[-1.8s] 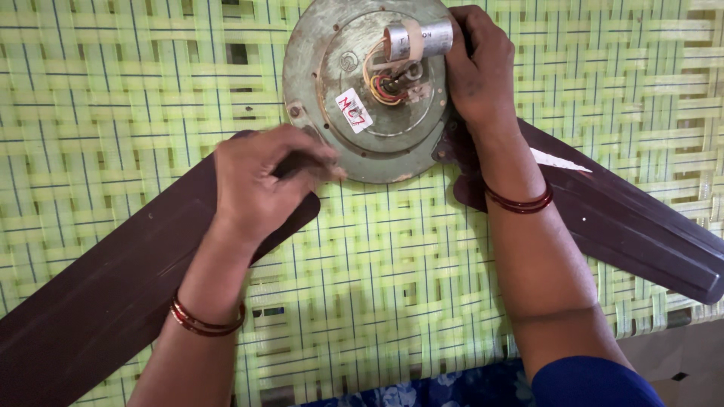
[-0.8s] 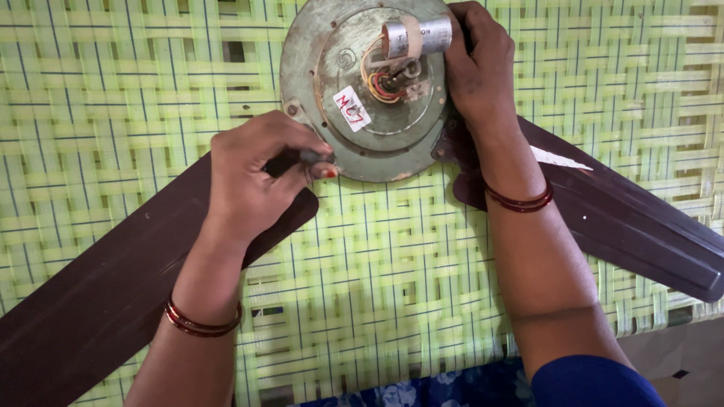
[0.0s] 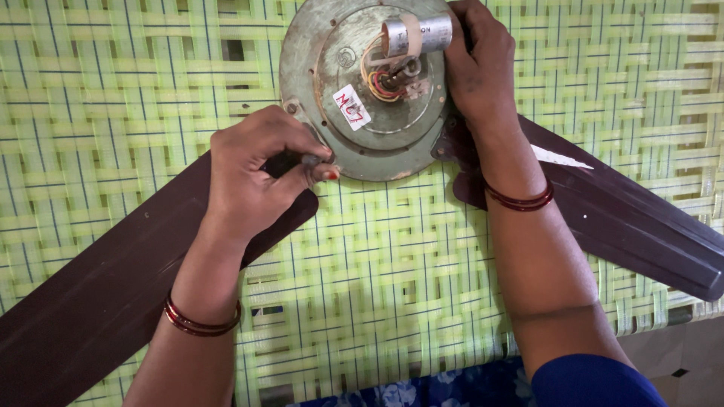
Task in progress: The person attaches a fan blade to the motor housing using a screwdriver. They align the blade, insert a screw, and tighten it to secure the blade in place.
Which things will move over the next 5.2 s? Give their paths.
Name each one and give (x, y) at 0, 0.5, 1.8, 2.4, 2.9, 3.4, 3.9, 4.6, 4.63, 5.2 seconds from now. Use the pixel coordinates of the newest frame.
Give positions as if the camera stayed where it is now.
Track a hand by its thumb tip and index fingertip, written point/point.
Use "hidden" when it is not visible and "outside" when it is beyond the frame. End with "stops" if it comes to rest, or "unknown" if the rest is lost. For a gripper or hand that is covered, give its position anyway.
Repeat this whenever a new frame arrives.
small screwdriver with dark handle: (311, 159) (306, 152) (304, 149) (306, 145) (301, 154) (302, 161) (311, 162) hidden hidden hidden
left hand: (332, 160)/(324, 149) (312, 152)/(325, 144) (316, 152)/(325, 140) (320, 155)/(301, 133) (293, 175)/(276, 160) (303, 197)/(273, 177) (295, 191)/(279, 177) (288, 173)/(283, 173) (289, 173)/(282, 174) (295, 182)/(289, 180)

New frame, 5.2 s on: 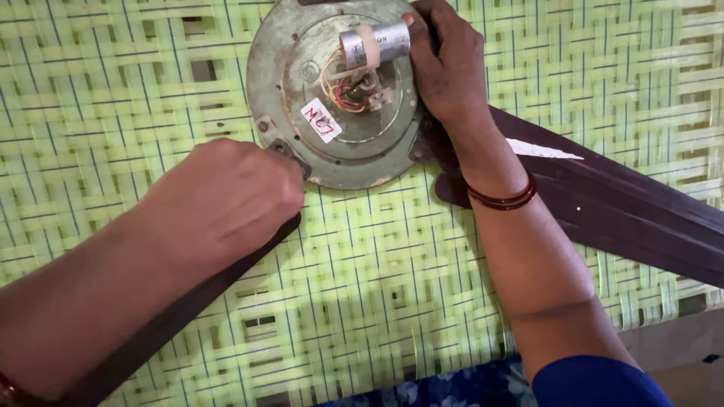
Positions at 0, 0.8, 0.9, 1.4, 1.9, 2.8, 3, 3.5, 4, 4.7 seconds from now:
left hand: (264, 199)/(258, 196) (267, 189)/(283, 169) (269, 188)/(276, 173) (294, 212)/(278, 214) (277, 200)/(255, 192) (239, 213)/(255, 193) (247, 209)/(257, 198) (245, 212)/(255, 201) (250, 208)/(255, 200) (249, 202)/(253, 193)

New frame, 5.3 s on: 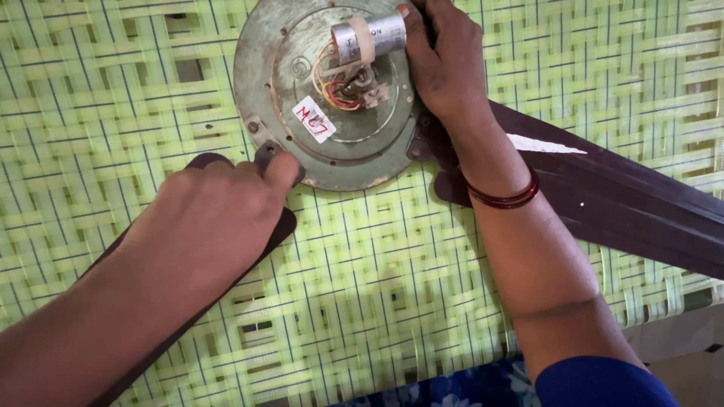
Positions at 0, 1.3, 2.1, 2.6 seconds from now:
left hand: (249, 196)/(253, 186) (272, 190)/(260, 176) (273, 183)/(266, 185) (270, 181)/(267, 183)

